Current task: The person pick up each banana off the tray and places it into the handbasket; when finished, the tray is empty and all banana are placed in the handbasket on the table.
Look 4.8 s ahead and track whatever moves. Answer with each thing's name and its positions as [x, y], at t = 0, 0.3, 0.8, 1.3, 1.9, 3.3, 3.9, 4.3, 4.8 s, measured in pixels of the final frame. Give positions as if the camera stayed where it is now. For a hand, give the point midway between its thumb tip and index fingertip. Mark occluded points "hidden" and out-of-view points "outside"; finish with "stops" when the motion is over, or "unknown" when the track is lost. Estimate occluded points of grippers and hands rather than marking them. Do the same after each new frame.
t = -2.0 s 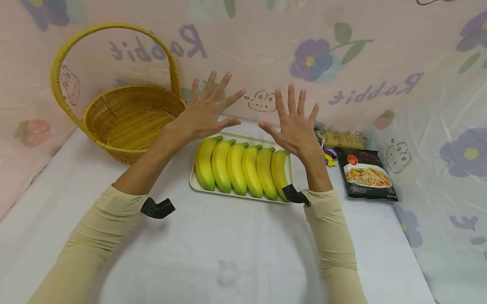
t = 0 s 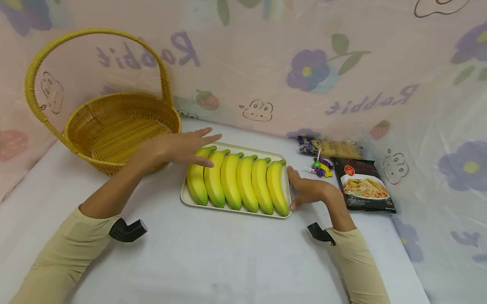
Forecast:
yellow banana: [196, 177] [196, 177] [194, 178] [193, 178] [194, 174] [193, 139] [179, 111] [151, 101] [121, 100]
left hand: [220, 151] [214, 158] [213, 163] [213, 165] [212, 163] [211, 129] [195, 109] [170, 94] [129, 90]

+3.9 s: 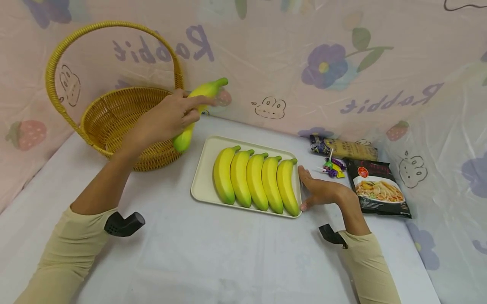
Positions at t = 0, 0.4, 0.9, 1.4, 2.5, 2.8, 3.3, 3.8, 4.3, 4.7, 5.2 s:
yellow banana: [193, 106] [166, 96] [136, 94] [129, 102] [127, 114] stops
left hand: [208, 105] [184, 90] [143, 85] [134, 100] [124, 112] [123, 111] [124, 114] [128, 111] [154, 105] [178, 107] [200, 122]

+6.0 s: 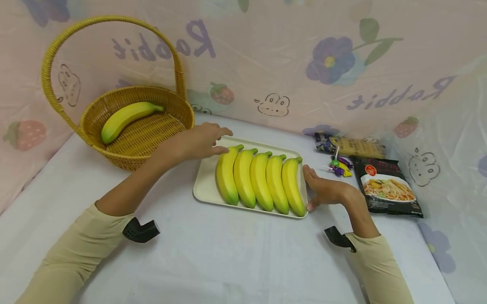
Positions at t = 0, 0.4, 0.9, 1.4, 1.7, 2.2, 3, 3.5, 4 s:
yellow banana: [224, 175] [224, 175] [225, 175] [223, 174] [222, 172] [223, 167] [219, 158] [209, 141] [201, 119]
left hand: [232, 144] [237, 150] [239, 156] [238, 156] [237, 152] [241, 151] [238, 143] [226, 124] [213, 112]

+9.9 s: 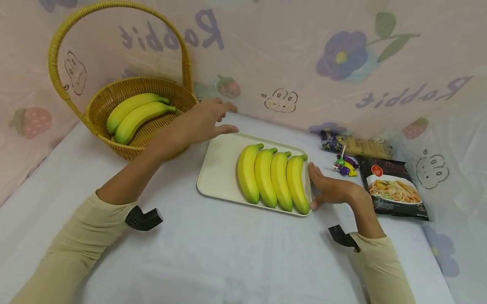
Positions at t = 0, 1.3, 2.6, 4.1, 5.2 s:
yellow banana: [245, 173] [245, 173] [242, 173] [237, 130] [197, 94]
left hand: [239, 122] [257, 161] [254, 168] [253, 134] [210, 83]

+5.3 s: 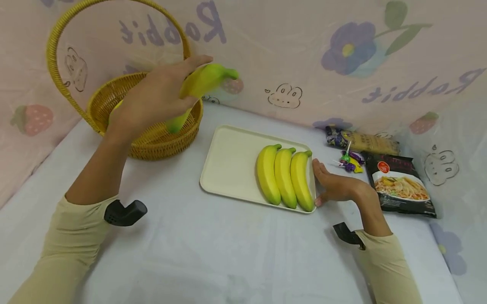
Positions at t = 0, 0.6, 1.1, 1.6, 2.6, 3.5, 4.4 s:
yellow banana: [193, 88] [166, 90] [161, 100] [155, 111] [157, 119] [158, 119] [137, 131]
left hand: [205, 76] [177, 80] [169, 95] [161, 107] [162, 119] [164, 114] [226, 110]

